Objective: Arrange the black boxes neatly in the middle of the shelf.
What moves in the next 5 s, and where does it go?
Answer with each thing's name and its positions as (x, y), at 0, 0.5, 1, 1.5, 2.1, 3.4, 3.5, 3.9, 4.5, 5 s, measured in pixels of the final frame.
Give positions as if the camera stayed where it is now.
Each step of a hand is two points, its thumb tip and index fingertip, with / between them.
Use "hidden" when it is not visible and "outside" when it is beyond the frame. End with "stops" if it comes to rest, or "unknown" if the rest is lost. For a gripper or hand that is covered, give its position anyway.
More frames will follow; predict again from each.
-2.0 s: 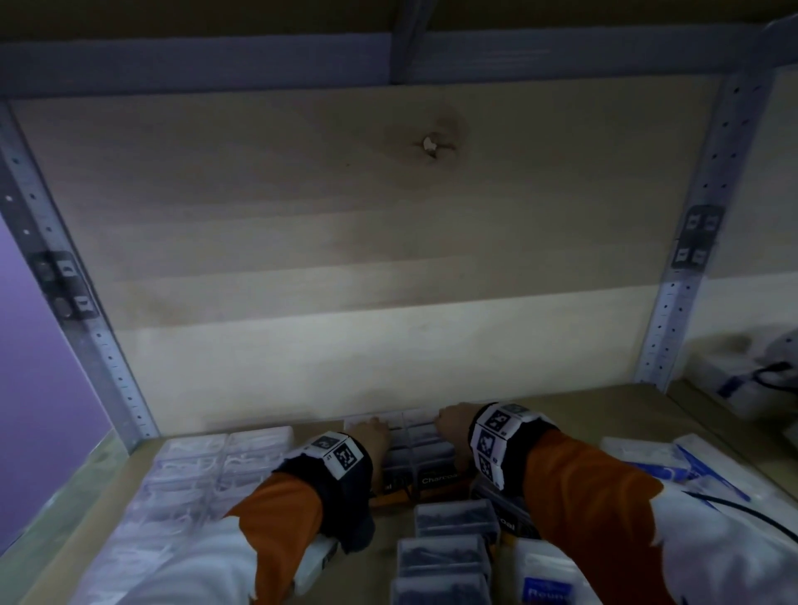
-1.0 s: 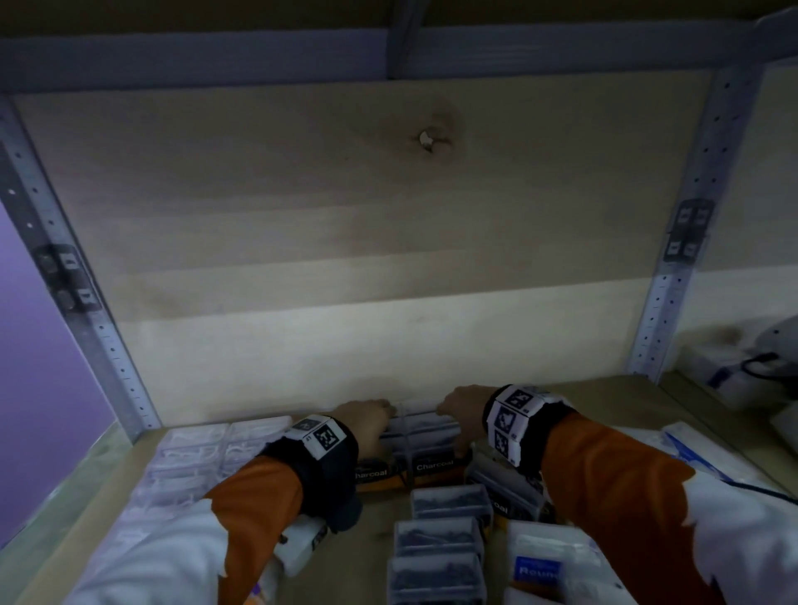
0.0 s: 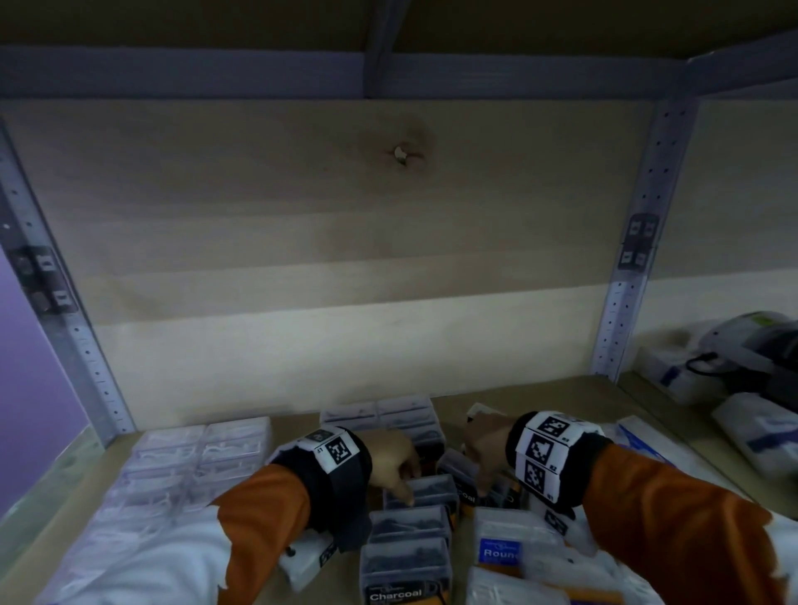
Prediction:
black Charcoal box: (421, 494) (379, 497) (351, 504) (353, 500) (354, 487) (349, 488) (349, 489) (348, 502) stops
black Charcoal box: (466, 475) (456, 483) (423, 484) (421, 483) (417, 475) (416, 475) (416, 475) (408, 480) stops
left hand: (416, 499)/(413, 475) (367, 498)/(351, 485) (339, 499)/(330, 480) (344, 498)/(334, 483) (345, 484)/(346, 469) (349, 481)/(342, 462) (350, 482)/(344, 465) (366, 473)/(365, 454) (402, 569)/(401, 534) (394, 575)/(404, 528)
right hand: (468, 487)/(463, 461) (470, 479)/(470, 462) (441, 479)/(435, 456) (439, 475)/(434, 452) (437, 464)/(434, 444) (433, 455)/(425, 437) (433, 453)/(430, 439) (427, 470)/(438, 458) (432, 525)/(423, 495) (435, 515)/(434, 491)

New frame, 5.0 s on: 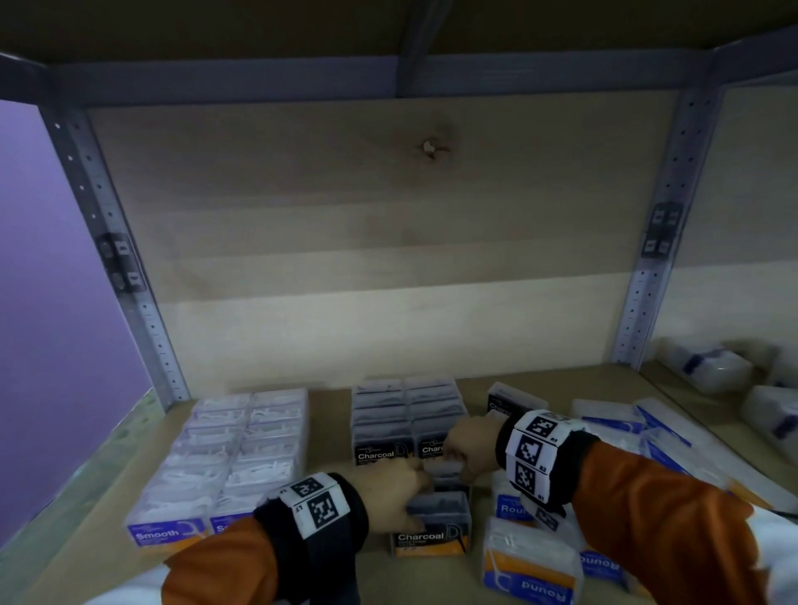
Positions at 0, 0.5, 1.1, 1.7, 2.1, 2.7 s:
black Charcoal box: (430, 524) (418, 522) (385, 490) (385, 471) stops
left hand: (419, 521)/(429, 485) (403, 526)/(404, 492) (373, 492)/(378, 461) (374, 471)/(377, 445) (382, 468)/(385, 441) (379, 464)/(380, 440)
right hand: (457, 476)/(456, 457) (470, 463)/(476, 449) (470, 461)/(474, 447) (466, 455)/(463, 433) (469, 455)/(470, 437) (467, 455)/(468, 441)

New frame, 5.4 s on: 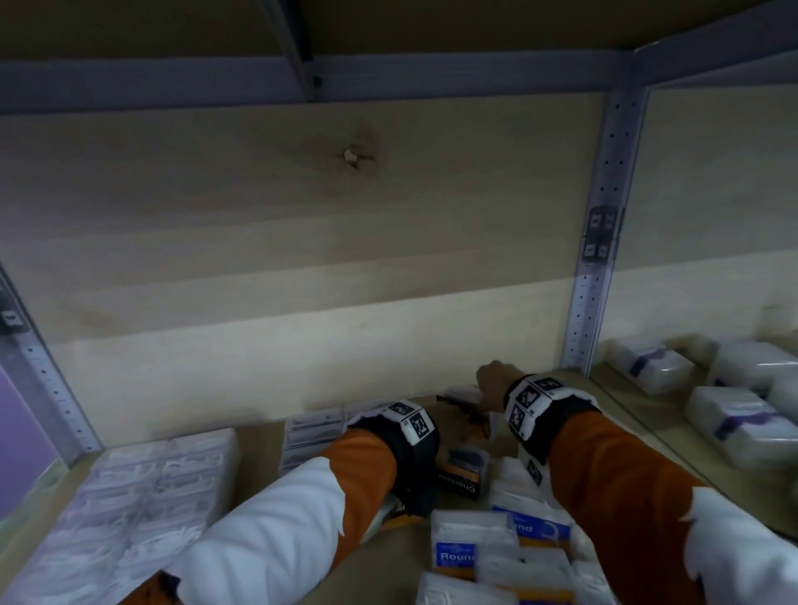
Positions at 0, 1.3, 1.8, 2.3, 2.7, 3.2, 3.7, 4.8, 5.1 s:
black Charcoal box: (463, 472) outside outside outside outside outside outside outside outside
black Charcoal box: (469, 408) (368, 558) outside outside outside outside outside outside outside
left hand: (453, 440)/(459, 423) outside/(276, 585) outside/(285, 581) outside/(292, 564) outside/(325, 566) outside/(288, 581) outside outside/(233, 594) outside/(240, 594)
right hand: (482, 396)/(491, 401) (386, 556)/(392, 532) outside/(384, 575) outside/(376, 587) outside/(378, 591) outside/(381, 586) outside/(380, 587) outside/(366, 590) outside/(370, 596)

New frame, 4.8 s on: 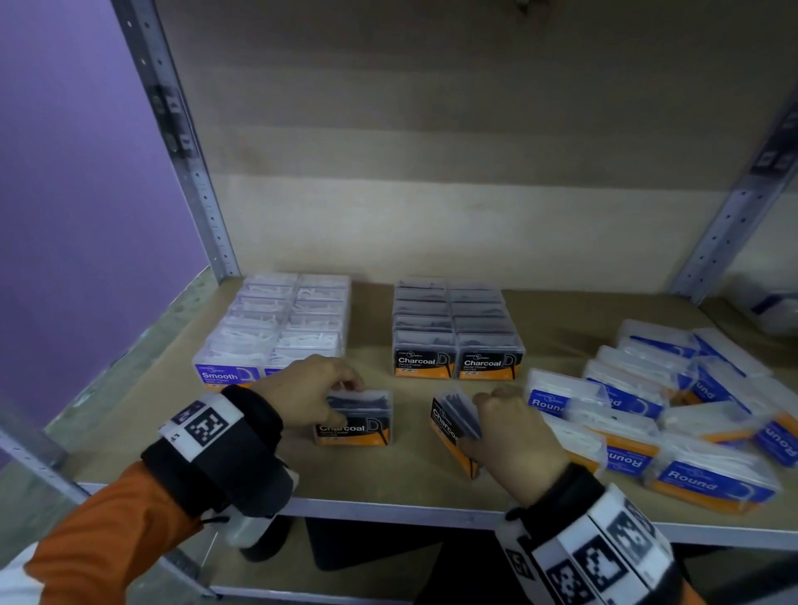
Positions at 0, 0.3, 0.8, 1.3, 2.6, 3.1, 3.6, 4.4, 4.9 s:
black Charcoal box: (354, 418) (358, 417) (391, 395) (405, 380) (428, 375) (430, 374) (428, 374) (437, 380) hidden
black Charcoal box: (458, 430) (457, 429) (477, 343) (488, 351) (495, 371) (495, 371) (494, 371) (511, 367) (511, 367)
left hand: (345, 417)/(363, 383) (348, 416)/(367, 385) (376, 396)/(391, 363) (393, 385)/(404, 355) (423, 377)/(433, 348) (425, 374)/(440, 343) (425, 372)/(439, 342) (477, 369)/(489, 351) (548, 431)/(557, 407)
right hand: (462, 429)/(469, 406) (466, 422)/(471, 411) (490, 367)/(484, 318) (505, 361)/(486, 330) (511, 375)/(500, 353) (511, 371)/(500, 351) (510, 370)/(499, 350) (543, 371)/(533, 351) (620, 431)/(603, 399)

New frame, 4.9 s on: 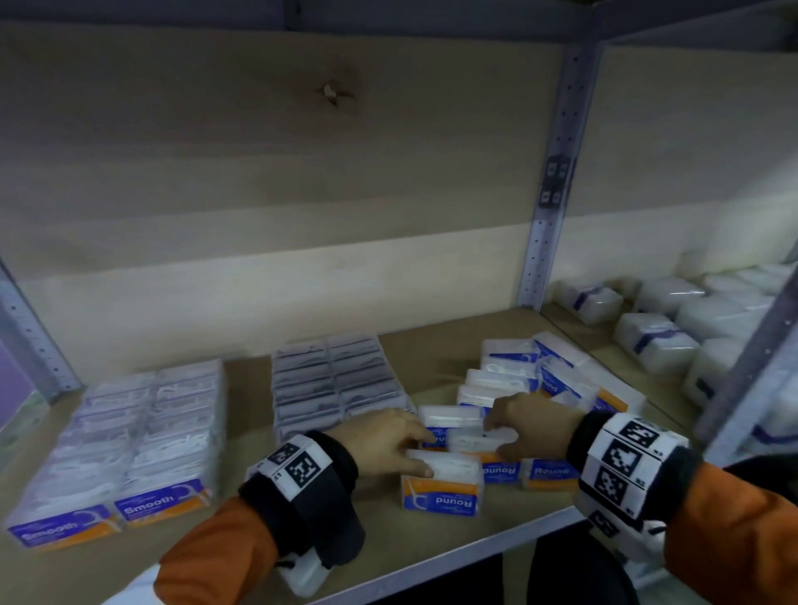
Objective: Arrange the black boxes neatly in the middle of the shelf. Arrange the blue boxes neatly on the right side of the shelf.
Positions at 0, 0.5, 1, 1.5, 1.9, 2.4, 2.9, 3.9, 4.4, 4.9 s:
blue Round box: (441, 483) (439, 483) (401, 489) (401, 490) (402, 489) (407, 491) (413, 483) (359, 491) stops
blue Round box: (487, 455) (486, 458) (477, 470) (477, 473) (477, 475) (478, 479) (481, 478) (447, 471) (458, 464) (464, 464)
left hand: (433, 469)/(440, 441) (430, 481)/(440, 455) (390, 484)/(395, 457) (415, 490)/(420, 461) (414, 490)/(421, 459) (428, 494)/(438, 455) (403, 484)/(413, 451) (338, 513)/(338, 476) (335, 512)/(333, 475) (355, 499)/(366, 462)
right hand: (492, 447)/(476, 420) (493, 452)/(478, 419) (483, 461)/(479, 432) (486, 454)/(481, 432) (487, 454)/(481, 431) (485, 455)/(480, 426) (486, 453)/(482, 429) (460, 490)/(464, 444) (461, 496)/(459, 447) (465, 496)/(473, 444)

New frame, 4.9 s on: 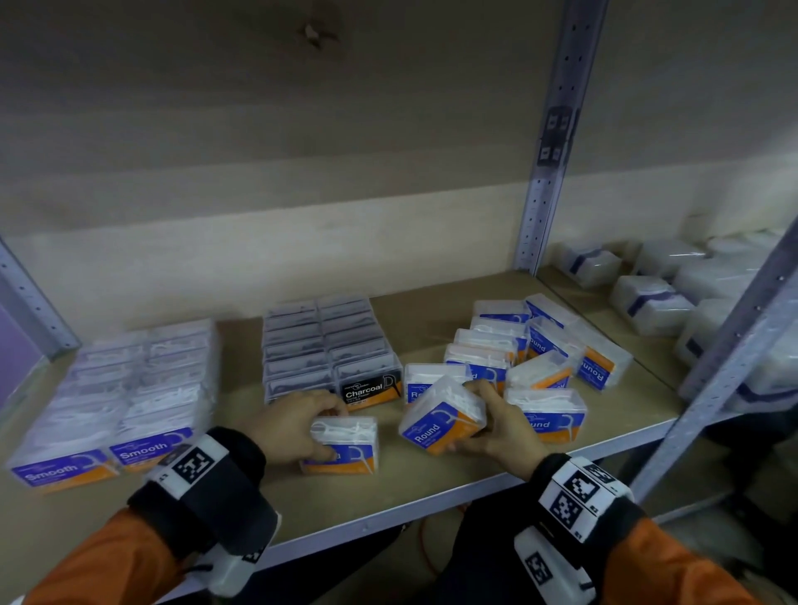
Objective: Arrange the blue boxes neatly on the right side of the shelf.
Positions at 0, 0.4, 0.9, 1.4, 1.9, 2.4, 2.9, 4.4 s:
blue Round box: (342, 445) (342, 445) (341, 445) (341, 445) (363, 388) (390, 291) (416, 280) (420, 301)
blue Round box: (441, 415) (444, 418) (437, 425) (436, 427) (466, 372) (493, 256) (479, 262) hidden
left hand: (339, 448)/(351, 415) (340, 449)/(350, 413) (337, 449)/(349, 411) (331, 447)/(349, 412) (358, 390)/(372, 353) (389, 290)/(391, 264) (419, 280)/(412, 265) (418, 298)/(415, 286)
right hand: (446, 448)/(456, 399) (456, 434)/(460, 400) (449, 444)/(455, 397) (443, 433)/(437, 386) (470, 377)/(456, 339) (506, 258)/(494, 232) (484, 260)/(476, 240) unknown

